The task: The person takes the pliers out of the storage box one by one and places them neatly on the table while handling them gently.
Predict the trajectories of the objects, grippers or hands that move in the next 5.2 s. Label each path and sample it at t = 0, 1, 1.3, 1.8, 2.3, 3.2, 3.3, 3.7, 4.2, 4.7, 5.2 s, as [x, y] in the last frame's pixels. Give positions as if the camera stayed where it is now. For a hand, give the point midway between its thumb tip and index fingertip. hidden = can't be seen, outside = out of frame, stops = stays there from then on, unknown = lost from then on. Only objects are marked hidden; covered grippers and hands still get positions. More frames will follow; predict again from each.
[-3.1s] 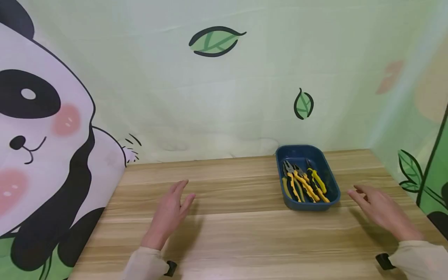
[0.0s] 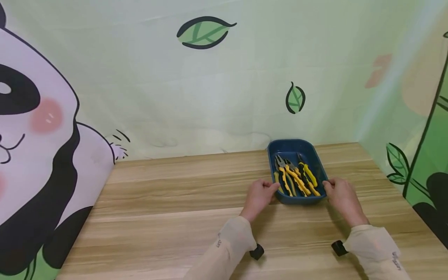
blue plastic storage box: [298, 171] [297, 172] [295, 173] [292, 176] [287, 179] [279, 184] [278, 185] [274, 187] [267, 192] [261, 197] [255, 202]
yellow and black combination pliers: [283, 173] [283, 173] [281, 175] [277, 178] [272, 180] [265, 185] [264, 185] [260, 189] [254, 193] [248, 199] [242, 204]
left hand: [271, 183] [270, 180] [268, 182] [263, 185] [259, 188] [251, 195] [250, 195] [245, 197] [239, 202] [233, 209] [227, 215]
right hand: [315, 183] [314, 184] [312, 187] [308, 190] [304, 193] [297, 198] [296, 199] [292, 202] [286, 207] [280, 212] [274, 219]

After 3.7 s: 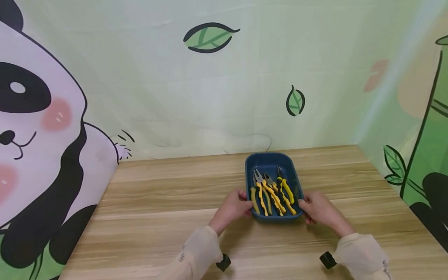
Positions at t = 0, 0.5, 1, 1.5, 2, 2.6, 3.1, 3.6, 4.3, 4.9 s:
blue plastic storage box: [274, 187] [268, 191] [262, 196] [256, 201] [252, 206] [247, 211] [243, 214] [240, 216] stops
yellow and black combination pliers: [261, 188] [255, 193] [249, 198] [243, 203] [239, 207] [234, 211] [230, 214] [227, 217] stops
left hand: [246, 197] [240, 201] [235, 208] [229, 214] [224, 218] [219, 224] [214, 228] [212, 231] [210, 233] [211, 227]
right hand: [292, 201] [286, 206] [280, 211] [275, 217] [272, 222] [267, 227] [264, 229] [262, 232] [260, 234] [258, 231]

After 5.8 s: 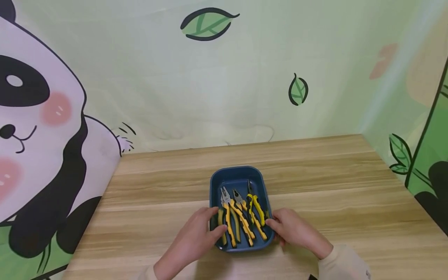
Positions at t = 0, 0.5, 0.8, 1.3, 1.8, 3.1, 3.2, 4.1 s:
left hand: [221, 211] [232, 205] [236, 210] [234, 219] [232, 212] [235, 206] stops

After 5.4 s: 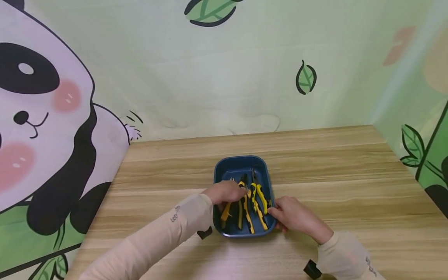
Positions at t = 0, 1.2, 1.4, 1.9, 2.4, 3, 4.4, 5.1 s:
yellow and black combination pliers: [235, 192] [234, 189] [235, 188] [235, 182] [235, 175] [234, 167] [223, 150] [222, 149]
left hand: [237, 186] [235, 184] [235, 183] [236, 178] [234, 171] [234, 165] [224, 147] [221, 148]

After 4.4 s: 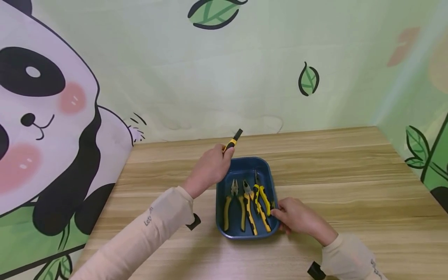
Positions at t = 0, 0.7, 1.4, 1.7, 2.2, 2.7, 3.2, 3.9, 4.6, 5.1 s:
yellow and black combination pliers: [226, 152] [225, 151] [217, 152] [213, 152] [203, 153] [192, 155] [181, 156] [168, 158] [155, 159] [145, 161]
left hand: [227, 148] [224, 150] [217, 150] [213, 150] [204, 152] [193, 154] [183, 155] [172, 157] [158, 157] [149, 158]

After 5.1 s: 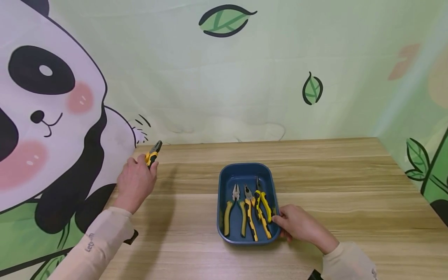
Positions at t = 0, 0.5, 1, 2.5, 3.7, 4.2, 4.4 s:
yellow and black combination pliers: [149, 162] [140, 164] [133, 165] [133, 169] [139, 178] [141, 180] [142, 181]
left hand: [153, 160] [144, 163] [138, 164] [138, 167] [144, 178] stops

